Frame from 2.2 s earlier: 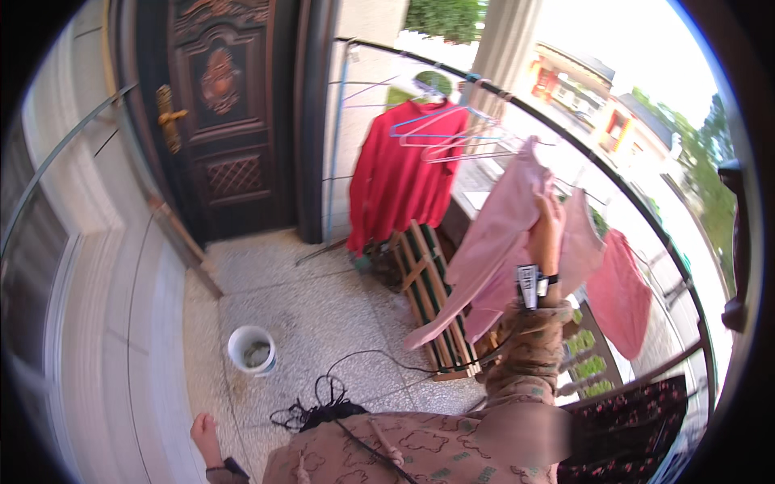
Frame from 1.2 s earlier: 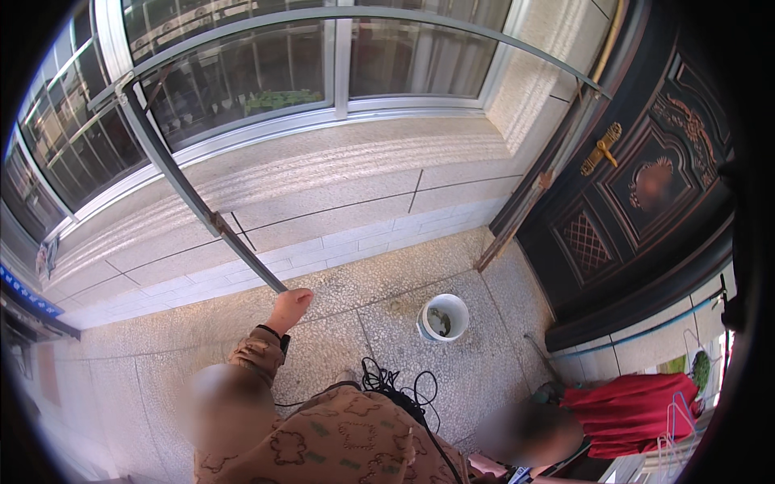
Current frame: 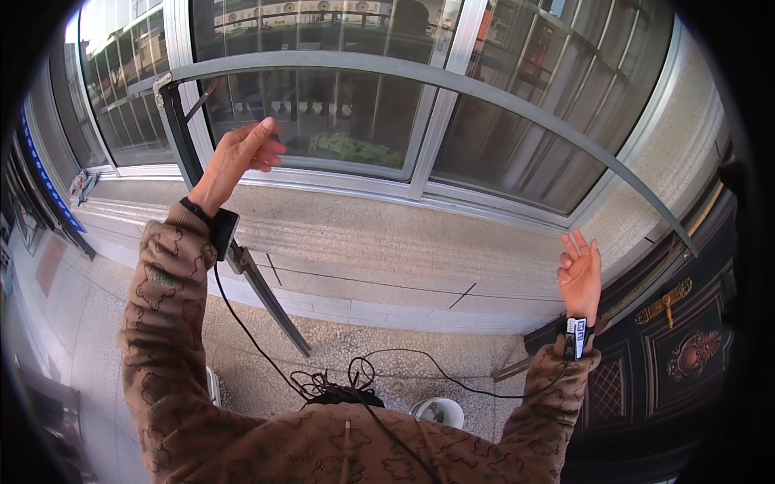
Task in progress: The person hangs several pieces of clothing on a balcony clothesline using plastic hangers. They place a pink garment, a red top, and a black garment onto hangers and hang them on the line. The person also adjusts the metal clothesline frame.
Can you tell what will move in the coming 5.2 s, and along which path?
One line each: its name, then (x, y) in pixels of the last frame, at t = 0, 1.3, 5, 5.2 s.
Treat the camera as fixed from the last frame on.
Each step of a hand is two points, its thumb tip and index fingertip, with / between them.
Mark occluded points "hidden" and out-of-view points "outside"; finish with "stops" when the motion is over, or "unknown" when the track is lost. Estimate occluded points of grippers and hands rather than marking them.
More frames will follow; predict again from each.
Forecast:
grey metal drying rack: (424, 75) (454, 91) (156, 115) (109, 137)
left hand: (267, 119)/(277, 136) (205, 59)/(280, 76) (94, 139)/(102, 135) (90, 141)/(97, 138)
right hand: (594, 244)/(575, 232) (662, 221)/(656, 216) unknown

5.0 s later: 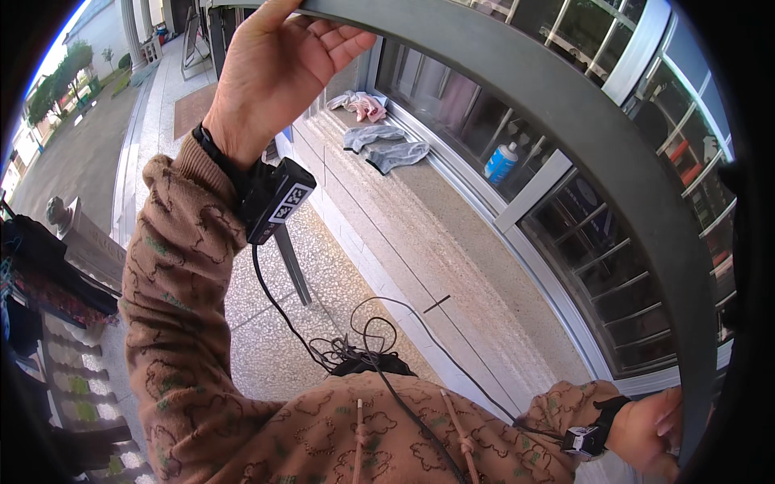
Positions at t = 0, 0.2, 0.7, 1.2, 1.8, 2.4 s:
grey metal drying rack: (569, 115) (511, 57) outside outside outside outside
left hand: outside outside outside outside outside (243, 3)/outside

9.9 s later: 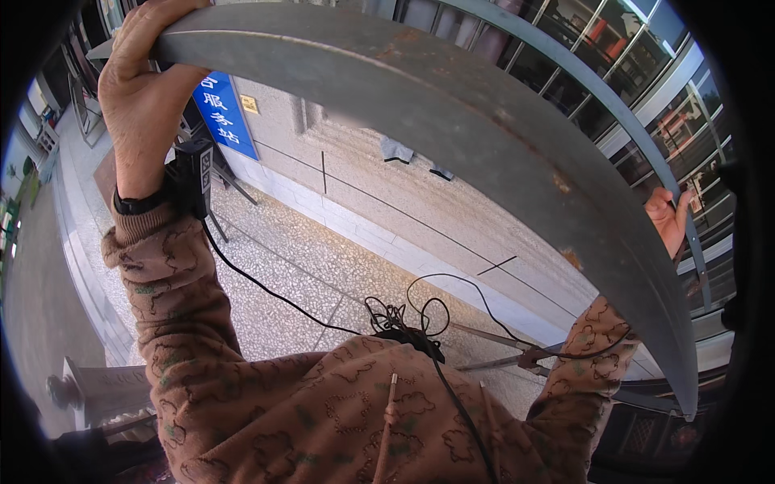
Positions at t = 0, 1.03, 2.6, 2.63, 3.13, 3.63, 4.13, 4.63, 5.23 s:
grey metal drying rack: (448, 109) (396, 342) (501, 105) (501, 105) (528, 121) (343, 61) (343, 61) (343, 61) (305, 56)
left hand: (206, 52)/(205, 8) (310, 180)/(255, 132) (225, 95)/(228, 33) (214, 86)/(220, 29) (199, 115)/(212, 47) (88, 106)/(83, 87) (105, 97)/(103, 90) (127, 93)/(126, 87) (138, 92)/(138, 88)
right hand: (684, 196)/(669, 183) (676, 199)/(663, 185) (372, 429)/(367, 428) (370, 430)/(366, 429) (354, 448)/(356, 450) (370, 424)/(365, 423) (341, 294)/(344, 290) (157, 205)/(146, 173) (121, 98)/(96, 69)

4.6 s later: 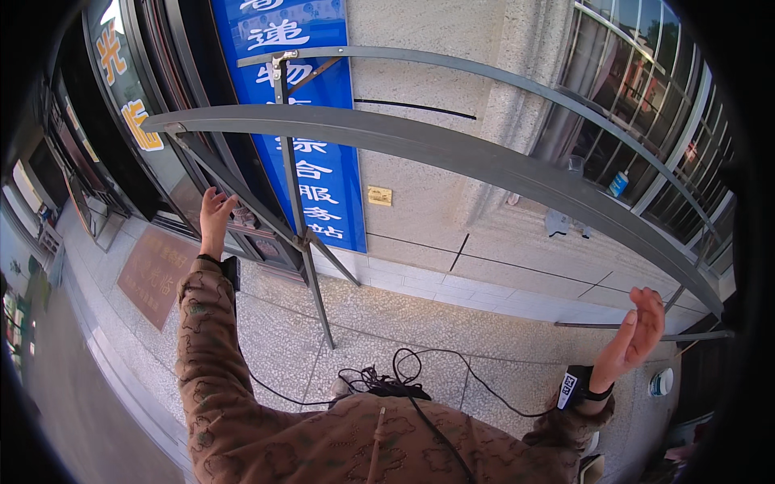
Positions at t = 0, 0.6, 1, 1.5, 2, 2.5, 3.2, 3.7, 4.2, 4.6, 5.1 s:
grey metal drying rack: (460, 152) (437, 147) (430, 155) (399, 247) (416, 263) (406, 227) (429, 229) (407, 251) hidden hidden hidden
left hand: (233, 195)/(217, 186) (254, 194)/(253, 189) (250, 193)/(250, 187) (223, 213)/(224, 206) (225, 221)/(224, 216) (233, 218)/(231, 213) (228, 217)/(228, 212) (225, 221)/(222, 214) (237, 263)/(226, 261) (357, 276)/(370, 269) (478, 437)/(509, 422)
right hand: (634, 314)/(650, 296) (608, 244)/(635, 216) (614, 232)/(632, 202) (631, 273)/(648, 247) (603, 279)/(626, 261) (600, 282)/(624, 254) (589, 275)/(608, 251) (582, 266)/(604, 250) (522, 325)/(561, 320) (418, 315)/(418, 309) (487, 453)/(494, 426)

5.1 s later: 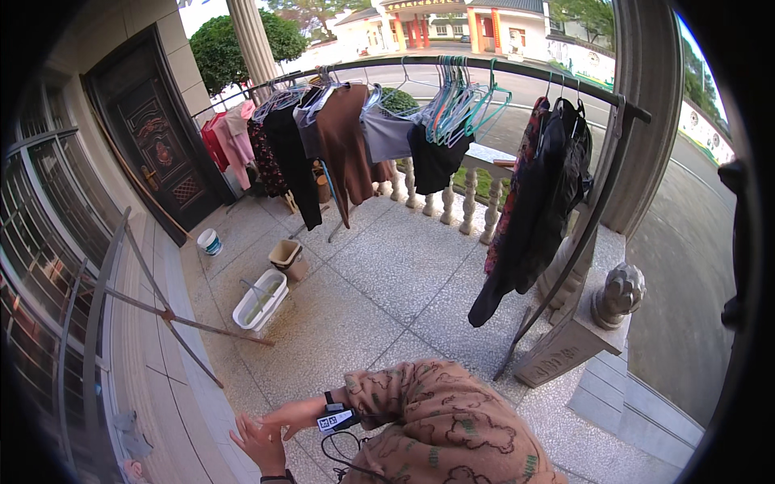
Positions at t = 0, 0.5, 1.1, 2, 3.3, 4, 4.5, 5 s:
dark navy garment on white hanger: (523, 212) (523, 212) (523, 212) (518, 202) (491, 257) (397, 336) (321, 381) outside
black strappy garment on hanger: (572, 175) (572, 175) (572, 175) (572, 175) (569, 196) (415, 253) (333, 328) (307, 466)
left hand: (278, 427)/(251, 416) (284, 415)/(282, 413) (317, 402)/(315, 398) (352, 385)/(349, 382) (361, 380)/(357, 380) (390, 350)/(377, 335) (327, 427)/(318, 427) outside
right hand: (260, 428)/(249, 436) (395, 310)/(391, 307) (543, 189)/(540, 182) (553, 112)/(549, 124) (516, 183)/(515, 185) (388, 297)/(385, 296) (330, 355)/(322, 356) (283, 437)/(280, 443)

